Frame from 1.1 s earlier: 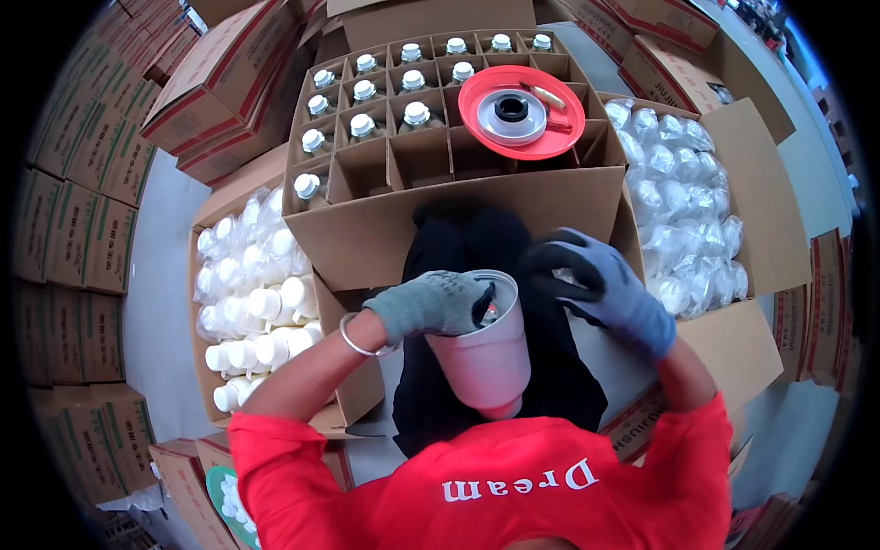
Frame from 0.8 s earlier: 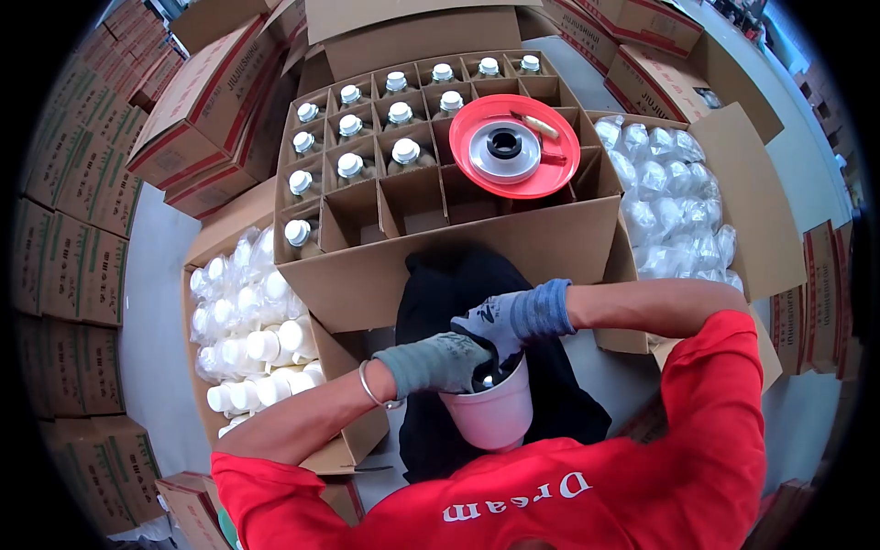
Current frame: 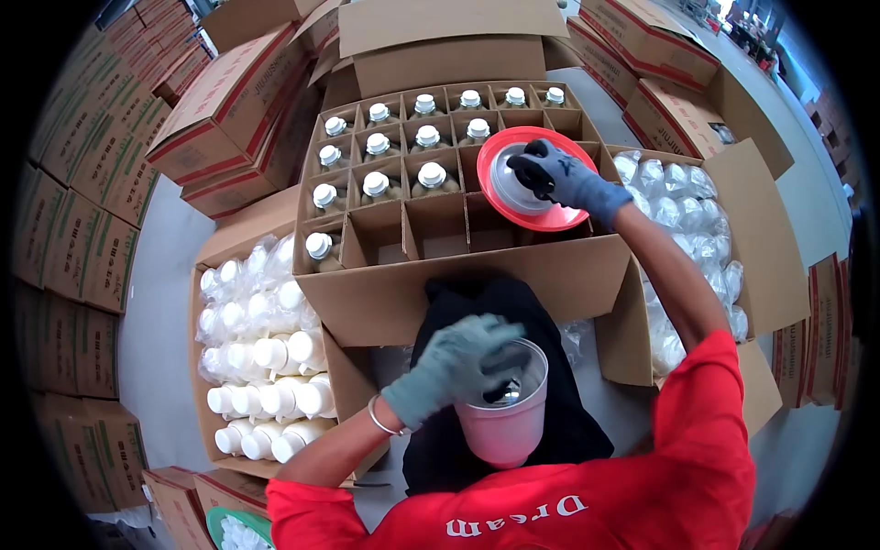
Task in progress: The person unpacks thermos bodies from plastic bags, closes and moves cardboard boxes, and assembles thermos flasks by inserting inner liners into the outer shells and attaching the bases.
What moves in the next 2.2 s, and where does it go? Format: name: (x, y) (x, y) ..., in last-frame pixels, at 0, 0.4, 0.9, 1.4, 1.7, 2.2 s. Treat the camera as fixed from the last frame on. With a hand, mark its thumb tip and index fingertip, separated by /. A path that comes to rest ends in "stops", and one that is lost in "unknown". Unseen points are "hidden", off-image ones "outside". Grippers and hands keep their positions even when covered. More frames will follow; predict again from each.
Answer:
pale pink thermos shell with liner: (502, 408) (502, 408) (502, 408) (502, 408) (505, 418) (503, 427)
round white thermos base cap: (524, 179) (518, 247) (500, 285) (538, 322) (513, 370) (509, 390)
left hand: (507, 366)/(515, 329) (530, 308)/(512, 239) (450, 280)/(518, 257) (523, 383)/(556, 336) (503, 412)/(519, 365) (477, 396)/(474, 358)
right hand: (538, 189)/(511, 167) (533, 231)/(505, 214) (533, 307)/(505, 271) (535, 338)/(510, 300) (526, 319)/(514, 307) (519, 401)/(500, 365)

